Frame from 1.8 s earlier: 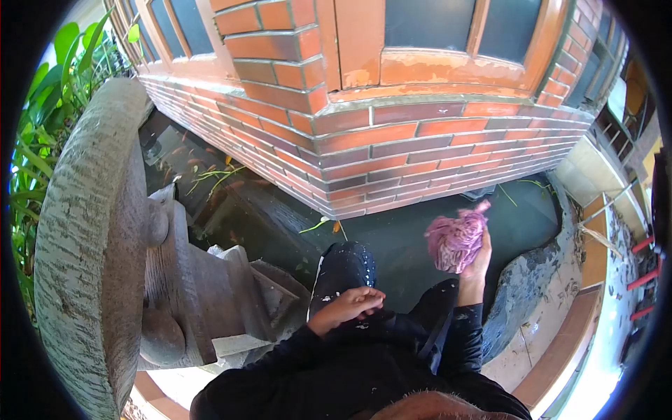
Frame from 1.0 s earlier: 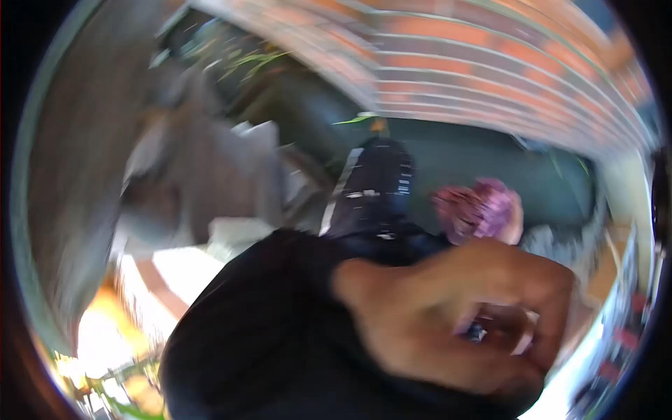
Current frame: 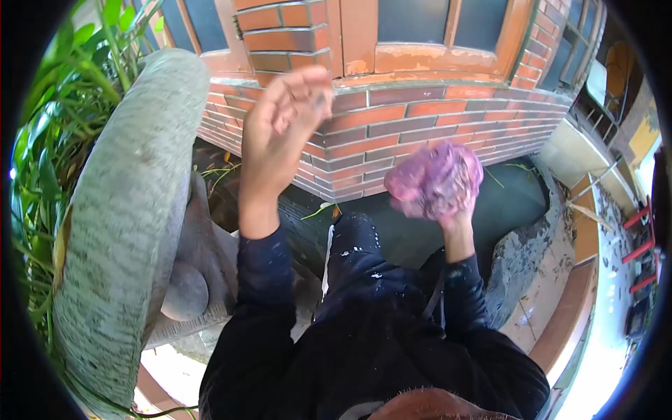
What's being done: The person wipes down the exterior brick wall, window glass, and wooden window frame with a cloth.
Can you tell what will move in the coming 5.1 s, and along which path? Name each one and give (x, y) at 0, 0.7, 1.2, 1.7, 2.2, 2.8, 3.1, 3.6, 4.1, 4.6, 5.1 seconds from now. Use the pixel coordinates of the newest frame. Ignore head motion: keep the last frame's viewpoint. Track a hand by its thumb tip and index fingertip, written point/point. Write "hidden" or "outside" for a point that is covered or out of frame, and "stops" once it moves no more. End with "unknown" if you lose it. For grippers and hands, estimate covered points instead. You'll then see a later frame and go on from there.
pink cloth: (436, 183) (456, 93) (436, 102) (398, 116) (362, 130) (341, 143) (341, 145) (352, 139) (401, 136) (424, 139) (478, 123)
left hand: (327, 92)/(330, 70) outside outside outside outside outside outside outside outside outside outside
right hand: (466, 168)/(450, 151) (455, 92)/(474, 88) (430, 109)/(441, 98) (398, 133)/(393, 124) (358, 152)/(354, 138) (347, 160)/(338, 134) (347, 162)/(334, 141) (362, 154)/(351, 136) (403, 142)/(404, 121) (429, 136)/(427, 120) (491, 120)/(490, 116)

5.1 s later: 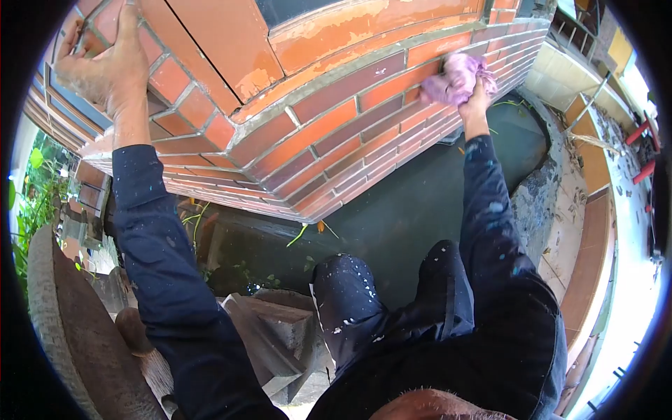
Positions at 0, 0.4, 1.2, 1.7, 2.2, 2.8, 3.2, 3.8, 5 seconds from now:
pink cloth: (458, 81) (434, 93) (437, 84) (473, 71) (470, 75) (420, 120) (479, 81) (372, 141) (387, 148)
left hand: (142, 1)/(83, 29) (137, 4)/(82, 27) (348, 100)/(367, 50) (348, 105)/(359, 57) (346, 102)/(360, 52) (349, 104)/(366, 55) (344, 106)/(362, 55) (348, 102)/(364, 53) (350, 102)/(365, 57)
right hand: (473, 73)/(470, 67) (446, 85)/(446, 78) (436, 79)/(450, 74) (478, 52)/(490, 65) (477, 61)/(489, 62) (427, 106)/(443, 99) (478, 73)/(484, 70) (369, 133)/(401, 130) (373, 147)/(385, 143)

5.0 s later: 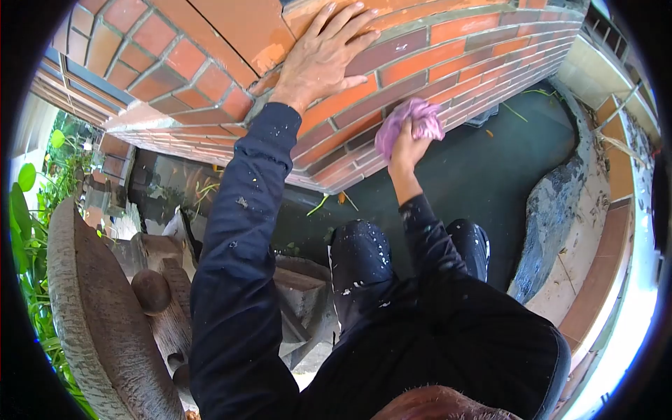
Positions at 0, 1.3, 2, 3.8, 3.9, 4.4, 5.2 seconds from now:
pink cloth: (410, 124) (399, 122) (334, 177) (304, 199) (308, 188) (351, 184) (387, 175)
right hand: (395, 122)/(408, 119) (393, 120)/(415, 117) (346, 159)/(365, 153) (337, 174)/(339, 171) (345, 165)/(343, 163) (370, 166)/(370, 159) (404, 156)/(394, 152)

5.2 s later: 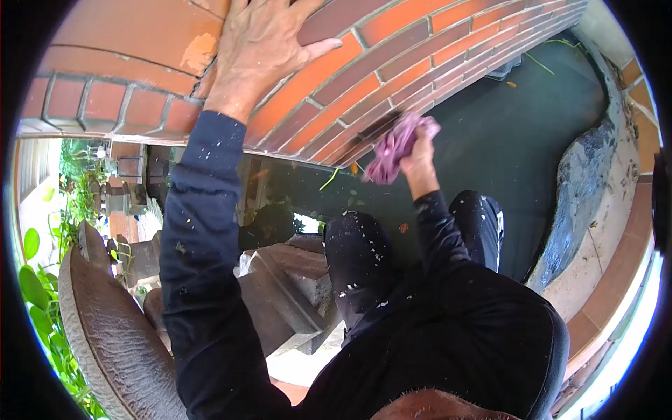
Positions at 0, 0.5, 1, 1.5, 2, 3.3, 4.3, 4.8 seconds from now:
pink cloth: (397, 145) (365, 171) (382, 207) (377, 151) (403, 131) (360, 163) (420, 105) (387, 149)
left hand: (338, 39)/outside (340, 34)/outside (360, 27)/outside (357, 29)/outside (353, 41)/outside (353, 34)/outside (360, 37)/outside (341, 38)/outside
right hand: (416, 122)/(404, 117) (370, 160)/(367, 159) (382, 203)/(379, 194) (372, 144)/(379, 133) (398, 128)/(415, 131) (369, 145)/(368, 141) (412, 105)/(426, 98) (397, 136)/(403, 126)

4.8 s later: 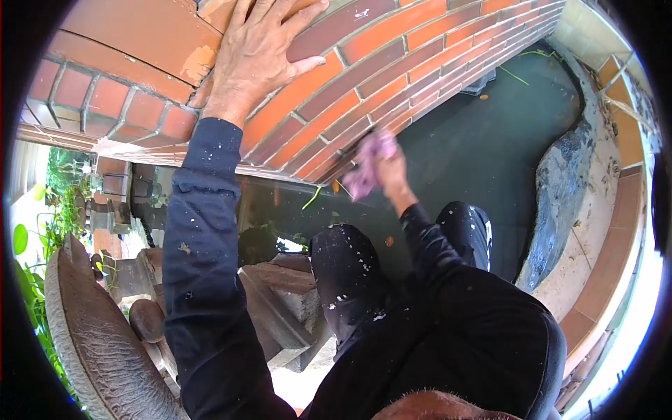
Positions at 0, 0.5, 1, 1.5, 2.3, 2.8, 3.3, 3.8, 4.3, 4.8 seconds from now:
pink cloth: (368, 165) (318, 185) (377, 130) (380, 147) (401, 121) (465, 83) (476, 73) (499, 52) (464, 58) (455, 51)
left hand: (325, 55)/(323, 1) (328, 56)/(343, 3) (325, 56)/(333, 4) (324, 57)/(334, 4) (384, 16)/outside (380, 17)/outside (373, 20)/outside (379, 18)/outside stops
right hand: (377, 151)/(383, 142) (314, 180)/(323, 170) (372, 147)/(381, 130) (385, 147)/(391, 129) (383, 127)/(404, 112) (451, 84)/(473, 84) (469, 76)/(478, 76) (494, 49)/(507, 53) (462, 56)/(468, 54) (460, 46)/(463, 46)

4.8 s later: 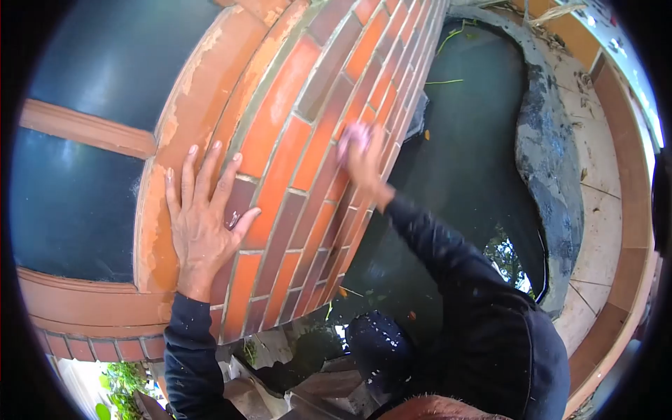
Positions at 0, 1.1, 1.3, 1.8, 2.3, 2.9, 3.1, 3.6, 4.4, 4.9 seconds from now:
pink cloth: (356, 141) (384, 56) (394, 60) (370, 160) (366, 71) (356, 151) (367, 95) (393, 132) (392, 146) (387, 161)
left hand: (250, 210)/(239, 155) (301, 110)/(298, 54) (298, 109)/(298, 54) (297, 109)/(297, 56) (298, 109)/(298, 55) (298, 111)/(297, 54) (297, 111)/(296, 56) (296, 110)/(300, 54) (302, 116)/(293, 58) (299, 110)/(300, 56)
right hand: (357, 132)/(362, 126) (364, 67)/(365, 59) (375, 81)/(374, 77) (376, 178)/(392, 169) (355, 65)/(356, 57) (349, 149)/(359, 138) (353, 100)/(364, 83) (388, 117)/(395, 105) (393, 145)/(393, 131) (399, 144)/(391, 136)

